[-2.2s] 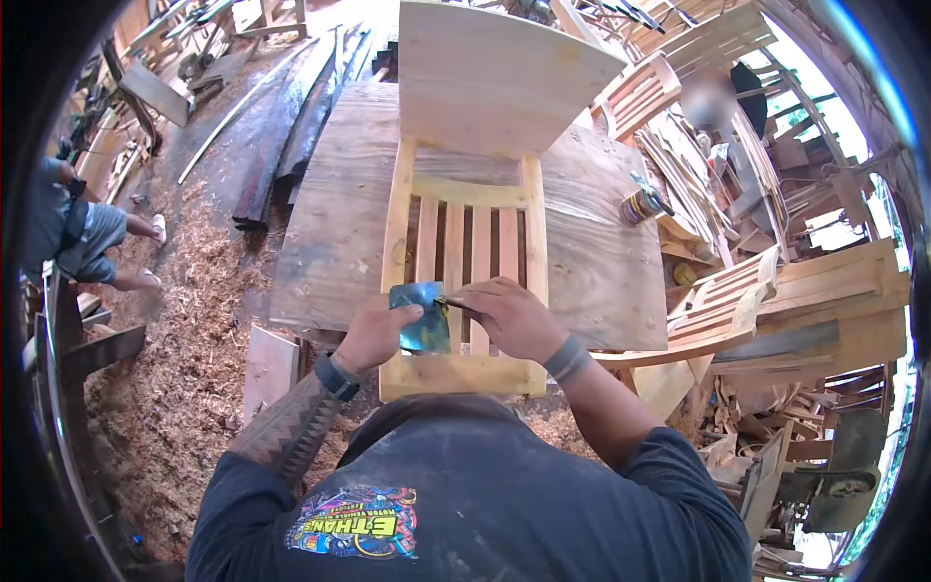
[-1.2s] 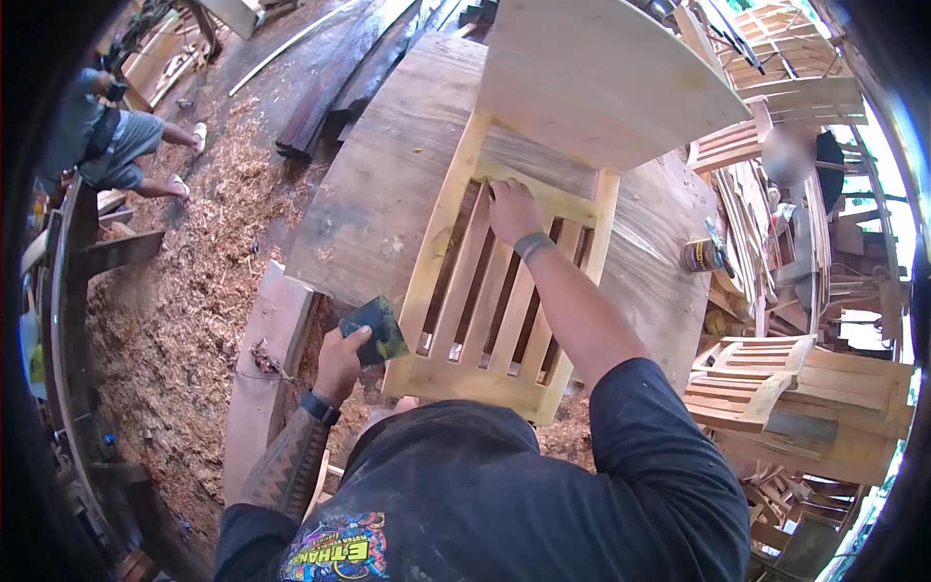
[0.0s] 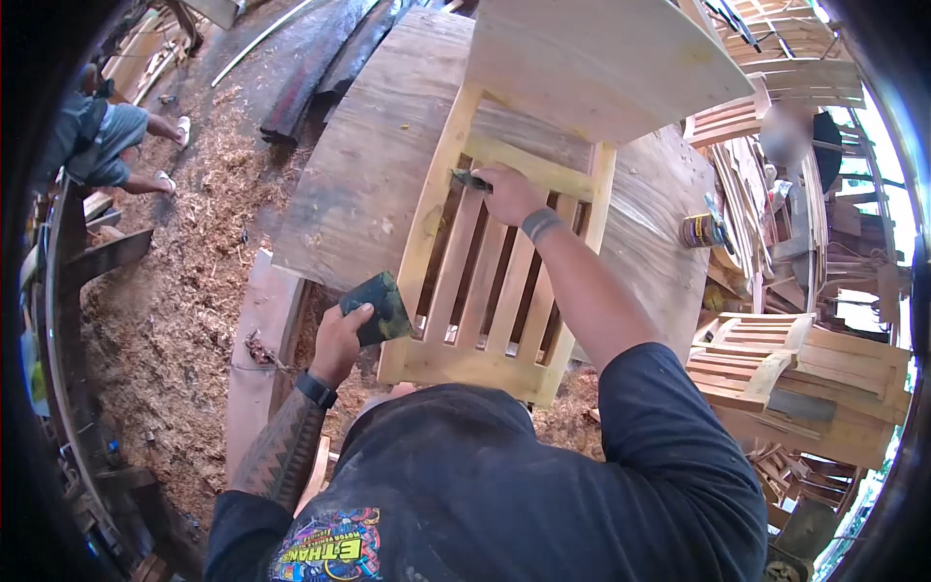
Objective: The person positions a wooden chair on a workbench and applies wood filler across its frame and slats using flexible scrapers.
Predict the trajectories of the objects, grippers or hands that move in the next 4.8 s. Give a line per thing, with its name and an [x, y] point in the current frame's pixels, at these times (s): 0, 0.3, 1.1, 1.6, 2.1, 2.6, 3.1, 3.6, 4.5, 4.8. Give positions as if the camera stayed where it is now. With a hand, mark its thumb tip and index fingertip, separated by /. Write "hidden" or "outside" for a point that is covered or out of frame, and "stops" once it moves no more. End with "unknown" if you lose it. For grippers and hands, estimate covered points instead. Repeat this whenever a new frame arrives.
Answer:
blue steel scraper smeared with yellow filler: [378, 307] [365, 311] [362, 329] [411, 331] [374, 331] [359, 281] [341, 319] [328, 326] [340, 328] [342, 329]
dark flexible steel scraper: [470, 180] [457, 221] [423, 356] [489, 351] [460, 353] [452, 331] [439, 330] [460, 346] [462, 274] [436, 327]
left hand: [367, 307]/[379, 299] [353, 309]/[366, 305] [348, 324]/[360, 321] [382, 330]/[409, 316] [363, 337]/[390, 313] [358, 280]/[368, 271] [338, 319]/[346, 313] [324, 325]/[332, 318] [337, 330]/[344, 320] [340, 331]/[348, 321]
right hand: [493, 191]/[475, 175] [480, 239]/[466, 220] [443, 360]/[435, 343] [487, 367]/[494, 332] [469, 369]/[455, 335] [465, 341]/[453, 321] [439, 331]/[440, 318] [465, 355]/[456, 338] [467, 288]/[462, 269] [449, 337]/[441, 312]

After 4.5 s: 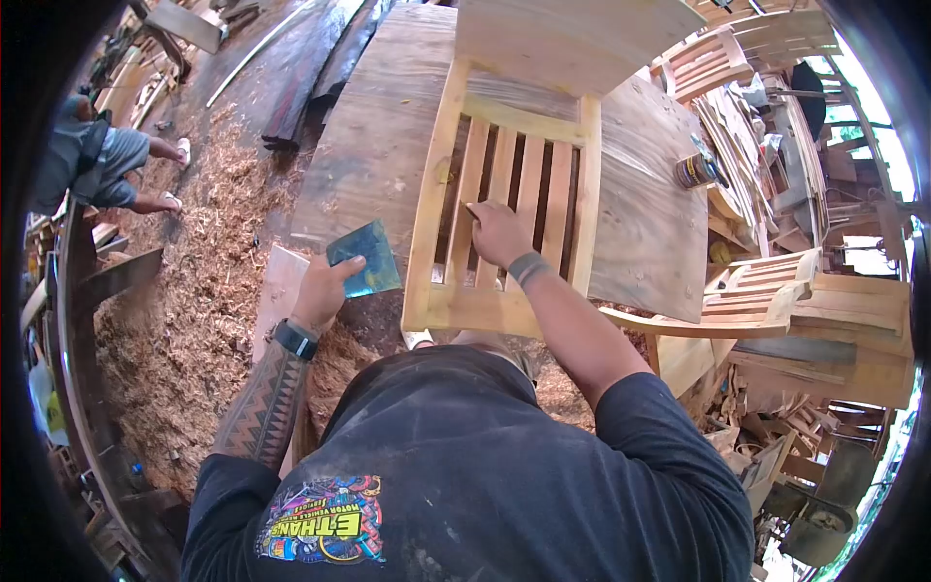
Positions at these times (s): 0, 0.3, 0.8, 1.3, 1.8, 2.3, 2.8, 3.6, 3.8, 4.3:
blue steel scraper smeared with yellow filler: [364, 259] [366, 262] [370, 259] [372, 249] [378, 249] [420, 227] [448, 216] [479, 199] [487, 201] [496, 249]
dark flexible steel scraper: [474, 211] [455, 263] [461, 199] [439, 314] [453, 256] [521, 211] [516, 231] [550, 237] [559, 238] [555, 207]
left hand: [361, 259]/[367, 253] [364, 261]/[371, 254] [364, 260]/[367, 253] [366, 247]/[371, 244] [373, 247]/[380, 250] [403, 224]/[420, 220] [445, 210]/[467, 204] [463, 190]/[486, 175] [482, 205]/[503, 195] [497, 255]/[514, 245]
right hand: [480, 222]/[474, 208] [468, 271]/[458, 249] [477, 209]/[469, 199] [459, 322]/[449, 301] [471, 266]/[459, 257] [523, 223]/[509, 209] [512, 240]/[499, 197] [543, 214]/[519, 230] [541, 216]/[509, 238] [574, 199]/[559, 200]

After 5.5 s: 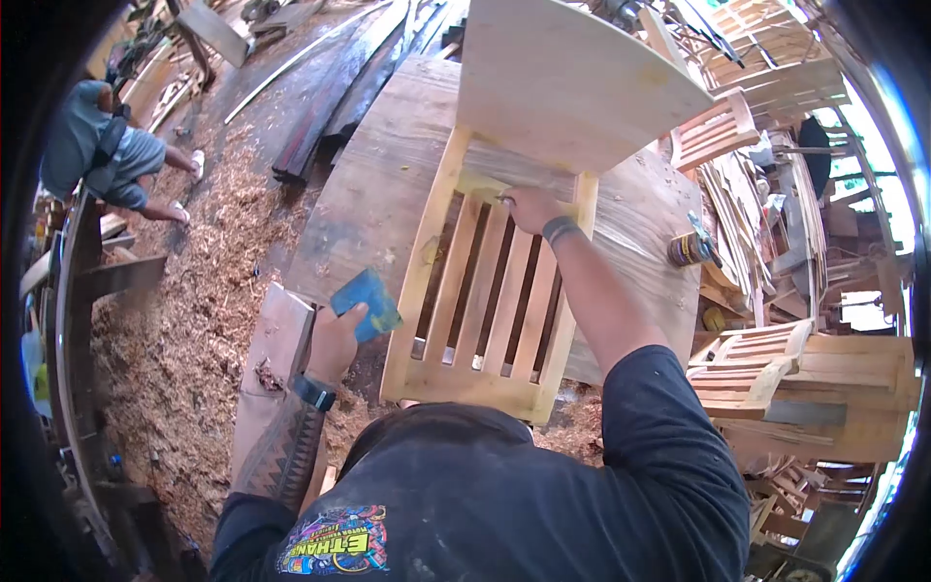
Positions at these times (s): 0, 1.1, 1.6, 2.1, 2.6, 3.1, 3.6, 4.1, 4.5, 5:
blue steel scraper smeared with yellow filler: [365, 306] [366, 314] [372, 319] [374, 318] [381, 328] [379, 333] [406, 331] [434, 338] [442, 346] [387, 302]
dark flexible steel scraper: [503, 199] [494, 213] [504, 202] [478, 283] [490, 299] [479, 279] [480, 323] [489, 363] [504, 348] [492, 297]
left hand: [363, 307]/[372, 300] [362, 316]/[371, 312] [370, 320]/[379, 317] [370, 319]/[380, 314] [377, 327]/[385, 322] [374, 333]/[383, 325] [393, 327]/[407, 322] [424, 336]/[441, 322] [437, 353]/[442, 346] [384, 301]/[391, 295]
right hand: [507, 202]/[504, 199] [503, 225]/[497, 219] [516, 211]/[510, 206] [491, 294]/[482, 275] [496, 313]/[490, 307] [496, 291]/[483, 281] [479, 336]/[473, 318] [480, 367]/[476, 338] [520, 361]/[503, 337] [504, 306]/[494, 298]

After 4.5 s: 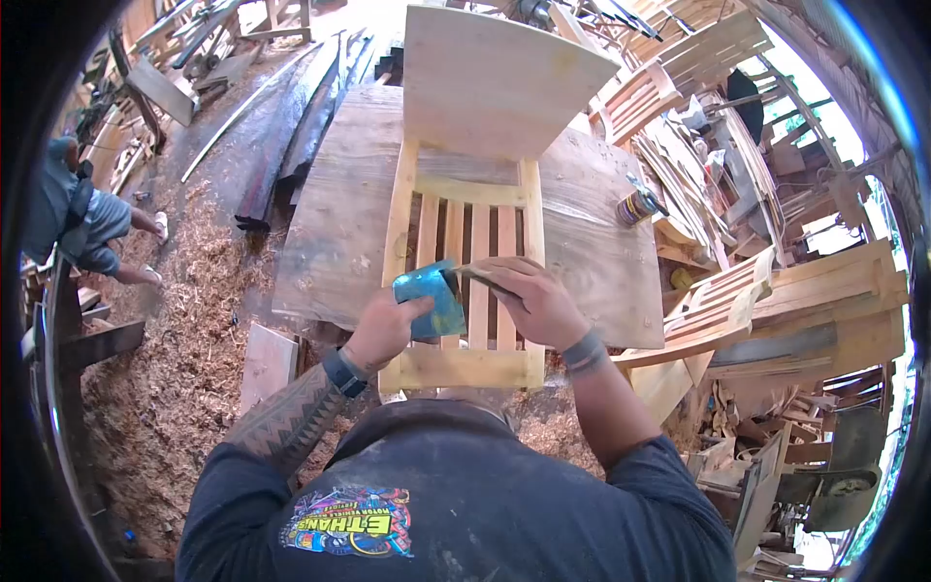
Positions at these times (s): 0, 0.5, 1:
blue steel scraper smeared with yellow filler: [429, 301] [372, 288] [365, 308]
dark flexible steel scraper: [483, 279] [464, 274] [456, 320]
left hand: [426, 306]/[430, 303] [370, 286]/[374, 282] [361, 307]/[367, 309]
right hand: [499, 289]/[480, 269] [476, 280]/[465, 276] [468, 330]/[458, 313]

